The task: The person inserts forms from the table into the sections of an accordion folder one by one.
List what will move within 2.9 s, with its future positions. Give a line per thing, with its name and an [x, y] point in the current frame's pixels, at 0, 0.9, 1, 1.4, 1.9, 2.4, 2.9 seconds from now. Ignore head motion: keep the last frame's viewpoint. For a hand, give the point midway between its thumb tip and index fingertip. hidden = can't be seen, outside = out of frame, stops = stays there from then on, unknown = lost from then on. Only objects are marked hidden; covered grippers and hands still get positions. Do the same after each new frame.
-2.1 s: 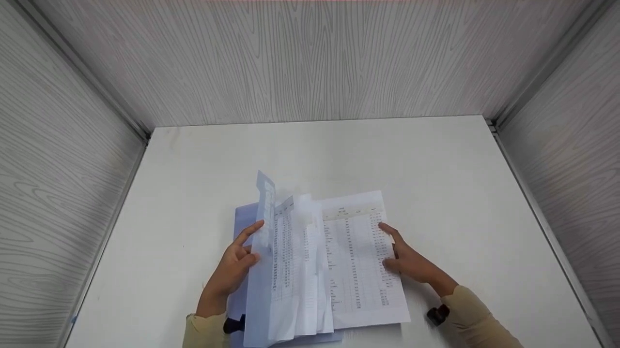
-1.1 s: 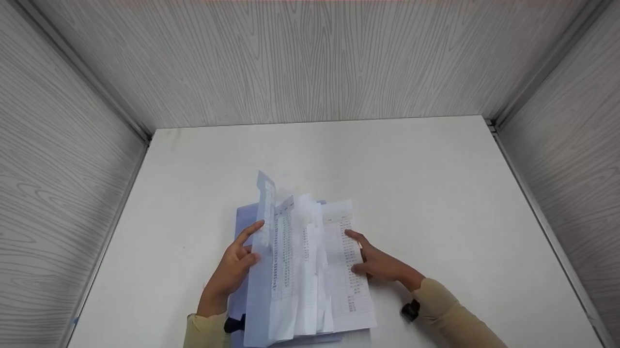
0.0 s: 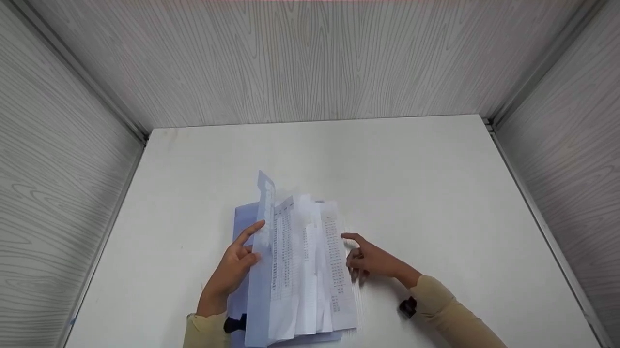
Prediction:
left hand: [260, 234] [262, 235] [264, 235] [277, 236] [301, 242] [317, 246] [306, 252]

